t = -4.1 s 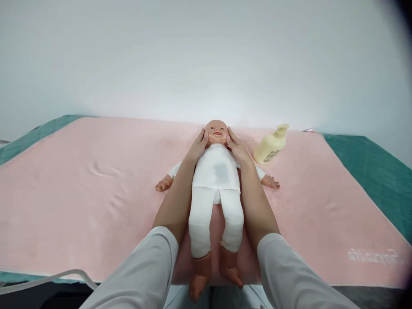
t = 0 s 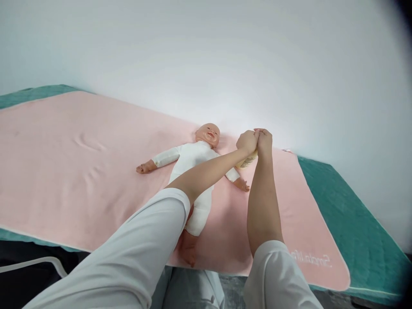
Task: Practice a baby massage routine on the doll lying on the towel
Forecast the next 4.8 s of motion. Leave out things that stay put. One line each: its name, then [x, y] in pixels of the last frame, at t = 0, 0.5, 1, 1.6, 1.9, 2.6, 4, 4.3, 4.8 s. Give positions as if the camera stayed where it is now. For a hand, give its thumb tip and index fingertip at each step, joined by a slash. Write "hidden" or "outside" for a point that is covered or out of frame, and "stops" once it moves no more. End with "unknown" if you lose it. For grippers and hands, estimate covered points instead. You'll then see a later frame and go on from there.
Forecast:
baby doll in white outfit: [194, 165] [194, 165] [194, 165] [194, 165] [184, 175] [187, 176] [191, 174] stops
left hand: [260, 128]/[257, 141] [254, 130]/[249, 145] [237, 137]/[234, 124] [194, 139]/[204, 146] [190, 147]/[194, 165] [201, 174]/[207, 176] [194, 156]/[195, 145] [188, 153]/[191, 146] [188, 153]/[191, 147]
right hand: [258, 135]/[254, 130] [268, 130]/[271, 120] [223, 136]/[219, 122] [208, 150]/[213, 138] [198, 170]/[191, 162] [200, 160]/[206, 148] [218, 158]/[213, 151] [206, 165]/[194, 166] [194, 171]/[189, 162]

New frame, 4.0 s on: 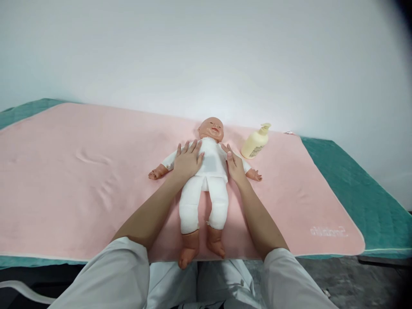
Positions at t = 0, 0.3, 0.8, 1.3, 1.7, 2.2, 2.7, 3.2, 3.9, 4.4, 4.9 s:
left hand: [202, 154]/[201, 142] [197, 151]/[197, 143] [196, 151]/[197, 145] [197, 152]/[198, 145] [207, 155]/[209, 150] [216, 174]/[223, 173] [208, 159]/[211, 149] [195, 151]/[197, 142] [196, 152]/[196, 143] [197, 152]/[197, 143] [217, 174]/[220, 174]
right hand: [229, 152]/[221, 145] [219, 162]/[207, 164] [207, 169]/[199, 161] [217, 159]/[214, 149] [219, 159]/[218, 150] [219, 159]/[218, 150] [220, 159]/[218, 150] [220, 160]/[211, 151] [208, 164]/[203, 153] [221, 157]/[220, 149] [224, 158]/[222, 150]

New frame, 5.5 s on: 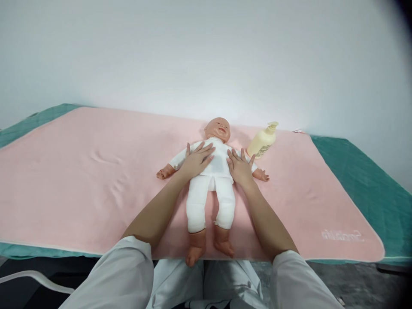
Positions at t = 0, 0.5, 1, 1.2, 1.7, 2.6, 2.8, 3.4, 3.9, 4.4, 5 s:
left hand: [212, 155]/[216, 149] [201, 150]/[203, 142] [202, 152]/[204, 142] [202, 152]/[203, 142] [203, 152]/[204, 143] [216, 162]/[221, 157] [210, 156]/[214, 148] [204, 153]/[205, 144] [204, 153]/[205, 144] [205, 154]/[206, 144] [210, 151]/[216, 154]
right hand: [228, 158]/[227, 150] [234, 153]/[234, 144] [216, 173]/[206, 168] [215, 170]/[206, 163] [228, 156]/[226, 149] [228, 157]/[226, 150] [228, 157]/[226, 150] [228, 157]/[221, 149] [215, 165]/[207, 159] [227, 157]/[224, 149] [230, 157]/[228, 151]

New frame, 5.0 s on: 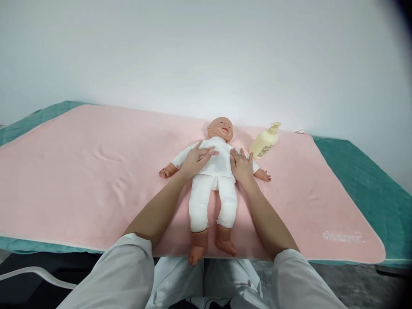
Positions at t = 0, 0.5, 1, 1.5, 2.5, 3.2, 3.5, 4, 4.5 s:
left hand: [213, 150]/[219, 154] [219, 163]/[225, 159] [202, 149]/[203, 142] [202, 150]/[203, 142] [203, 150]/[204, 142] [209, 149]/[214, 147] [212, 152]/[216, 152] [211, 152]/[216, 154] [198, 150]/[202, 155]
right hand: [232, 156]/[230, 150] [231, 157]/[230, 150] [232, 156]/[230, 150] [222, 171]/[210, 173] [231, 157]/[228, 150] stops

